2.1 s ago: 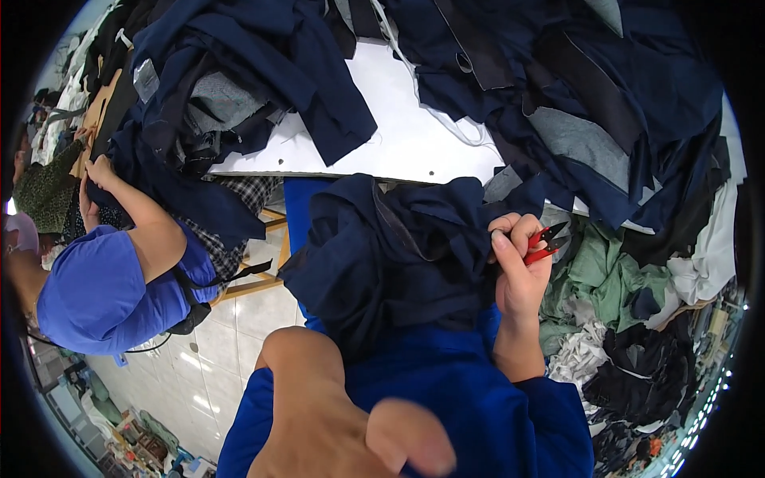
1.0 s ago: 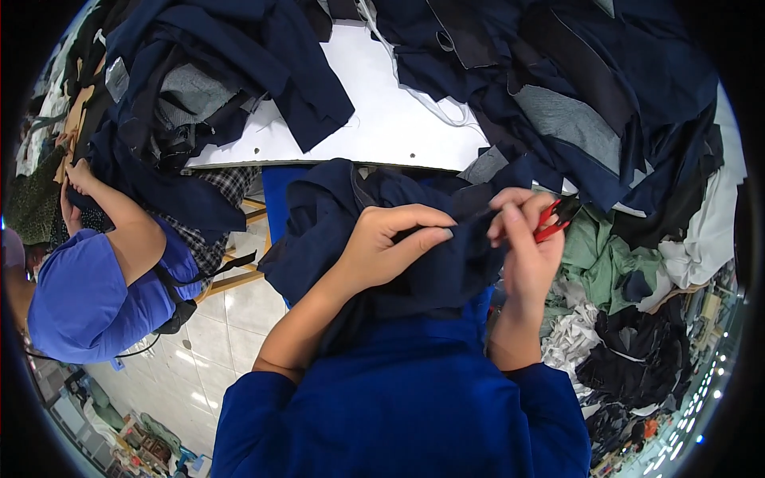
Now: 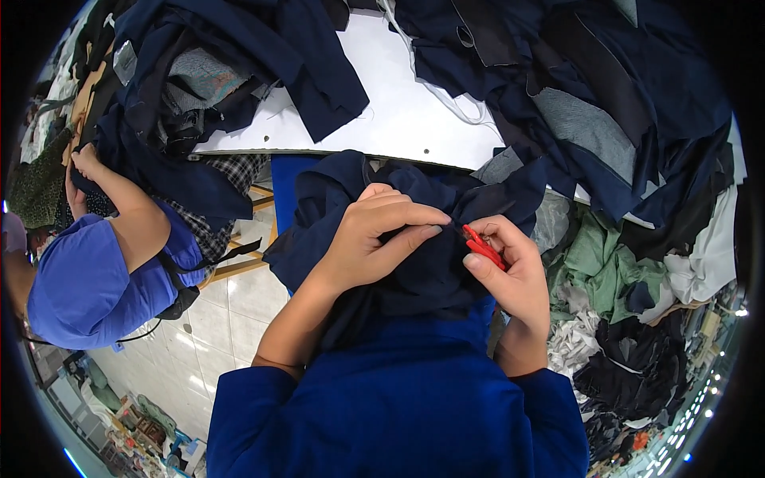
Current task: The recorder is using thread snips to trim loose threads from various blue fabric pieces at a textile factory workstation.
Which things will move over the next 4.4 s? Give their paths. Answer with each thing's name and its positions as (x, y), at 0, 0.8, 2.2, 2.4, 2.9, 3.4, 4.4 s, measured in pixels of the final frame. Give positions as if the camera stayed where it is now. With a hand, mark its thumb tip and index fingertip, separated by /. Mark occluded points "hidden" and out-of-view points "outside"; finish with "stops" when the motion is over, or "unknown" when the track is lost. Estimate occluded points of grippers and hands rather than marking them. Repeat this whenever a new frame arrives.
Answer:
red-handled thread snips: (480, 245) (487, 238) (518, 229) (517, 228) (505, 224) (504, 222) (480, 231)
right hand: (464, 258)/(470, 239) (478, 247)/(482, 226) (484, 225)/(488, 225) (482, 227)/(485, 223) (465, 230)/(467, 215) (464, 226)/(468, 215) (468, 237)/(489, 197)

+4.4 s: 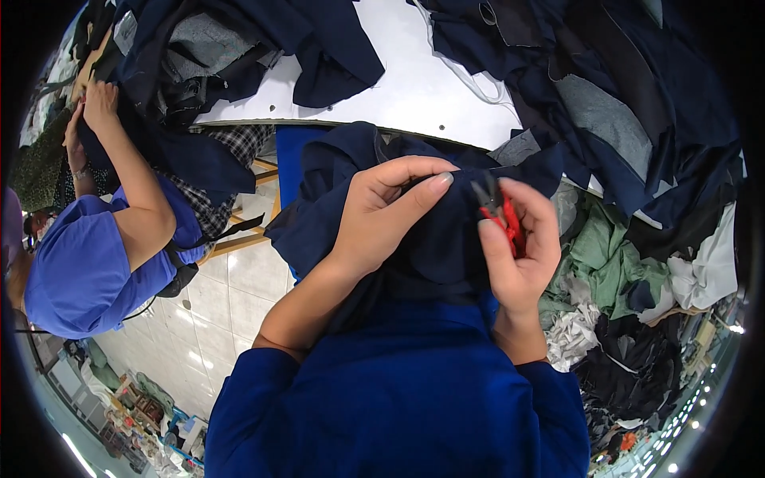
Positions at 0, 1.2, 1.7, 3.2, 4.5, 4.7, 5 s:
navy blue garment: (400, 225) (399, 224) (399, 226) (397, 226) (383, 222) stops
right hand: (487, 220)/(511, 179) (471, 213)/(496, 179) (470, 216)/(490, 183) (485, 217)/(505, 174) (494, 217)/(518, 168) (475, 216)/(496, 172) (475, 213)/(492, 169)

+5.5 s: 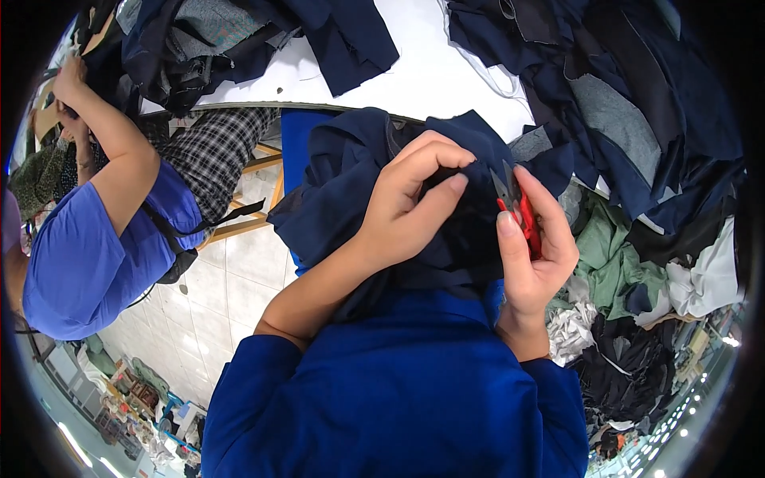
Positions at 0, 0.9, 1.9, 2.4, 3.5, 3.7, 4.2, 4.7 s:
red-handled thread snips: (515, 206) (500, 209) (501, 215) (534, 188) (496, 211) stops
left hand: (460, 185)/(473, 168) (448, 186)/(466, 176) (446, 186)/(466, 181) (453, 205)/(474, 205) (440, 189)/(458, 181) (437, 187)/(457, 180) (428, 189)/(455, 193) (437, 195)/(462, 199)
right hand: (499, 215)/(519, 173) (492, 214)/(509, 173) (490, 223)/(507, 183) (523, 197)/(535, 160) (484, 219)/(500, 177) (486, 220)/(503, 178) (486, 222)/(500, 180) (485, 219)/(495, 184)

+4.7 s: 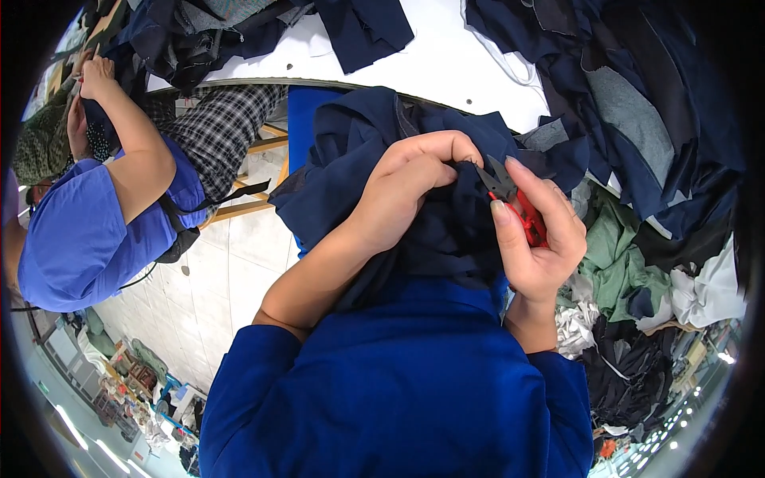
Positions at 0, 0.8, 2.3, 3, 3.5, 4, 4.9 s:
red-handled thread snips: (510, 197) (513, 206) (547, 184) (520, 212) (554, 176) (577, 197) (555, 182)
left hand: (450, 175)/(476, 180) (448, 172)/(474, 178) (459, 186)/(479, 197) (460, 179)/(481, 188) (481, 200)/(500, 205) (484, 194)/(502, 186) (488, 187)/(490, 176)
right hand: (499, 203)/(512, 166) (500, 211)/(516, 173) (539, 193)/(547, 161) (507, 220)/(523, 183) (542, 190)/(561, 151) (551, 178)/(529, 161) (524, 179)/(519, 167)

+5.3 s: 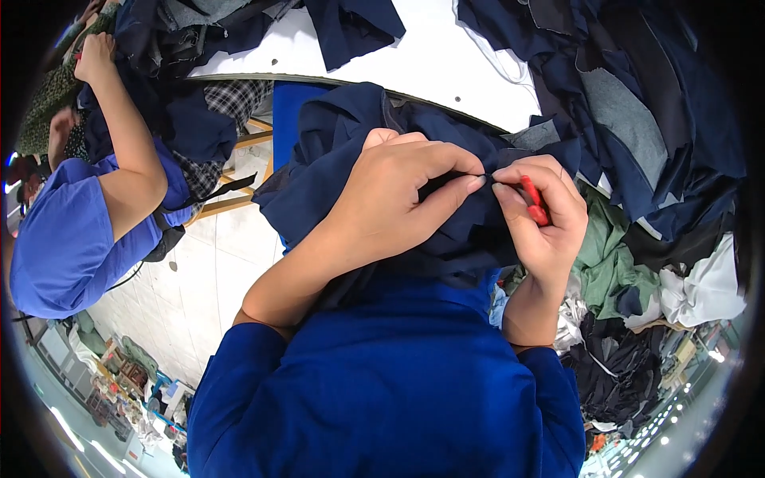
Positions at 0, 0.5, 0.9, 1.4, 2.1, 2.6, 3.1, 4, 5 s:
red-handled thread snips: (533, 201) (518, 218) (514, 232) (520, 203) (514, 201) (512, 201) (509, 195) (509, 196) (618, 200)
left hand: (465, 186)/(468, 174) (476, 182)/(484, 175) (478, 192)/(488, 156) (471, 176)/(459, 76) (465, 173)/(459, 79) (463, 172)/(462, 84) (465, 170)/(461, 85) (463, 171)/(471, 95) (474, 192)/(484, 112)
right hand: (503, 191)/(508, 174) (499, 188)/(510, 181) (490, 192)/(511, 186) (515, 223)/(534, 178) (515, 206)/(516, 186) (514, 206)/(513, 187) (502, 205)/(525, 178) (495, 210)/(511, 177) (601, 180)/(588, 165)

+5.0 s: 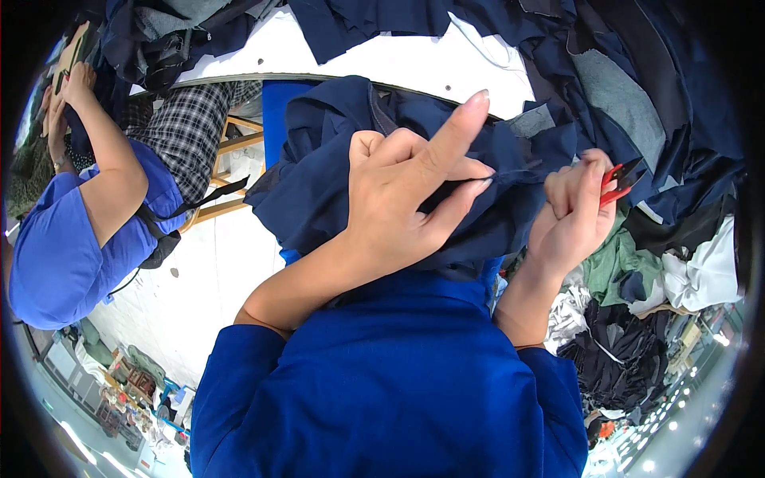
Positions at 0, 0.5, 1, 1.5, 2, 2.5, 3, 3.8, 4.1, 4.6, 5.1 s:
red-handled thread snips: (617, 183) (587, 173) (513, 194) (513, 186) (519, 184) (547, 175) (535, 181) (597, 171) (594, 190) (696, 272) (455, 206)
navy blue garment: (385, 179) (388, 180) (386, 181) (383, 180) (382, 180) (383, 182) (382, 181) (394, 179) (386, 184) (416, 185) (409, 120)
left hand: (466, 181)/(470, 96) (462, 168)/(451, 79) (458, 162)/(436, 69) (456, 163)/(440, 69) (457, 164)/(446, 73) (459, 166)/(436, 72) (461, 167)/(443, 79) (98, 120)/(86, 118) (215, 60)/(205, 32) (395, 247)/(401, 214) (294, 99)/(283, 56)
right hand: (598, 163)/(584, 148) (602, 167)/(586, 132) (500, 199)/(511, 175) (499, 191)/(509, 169) (506, 189)/(515, 171) (529, 184)/(553, 155) (500, 173)/(496, 167) (577, 149)/(576, 158) (575, 162)/(579, 180) (676, 239)/(694, 228) (441, 230)/(459, 197)

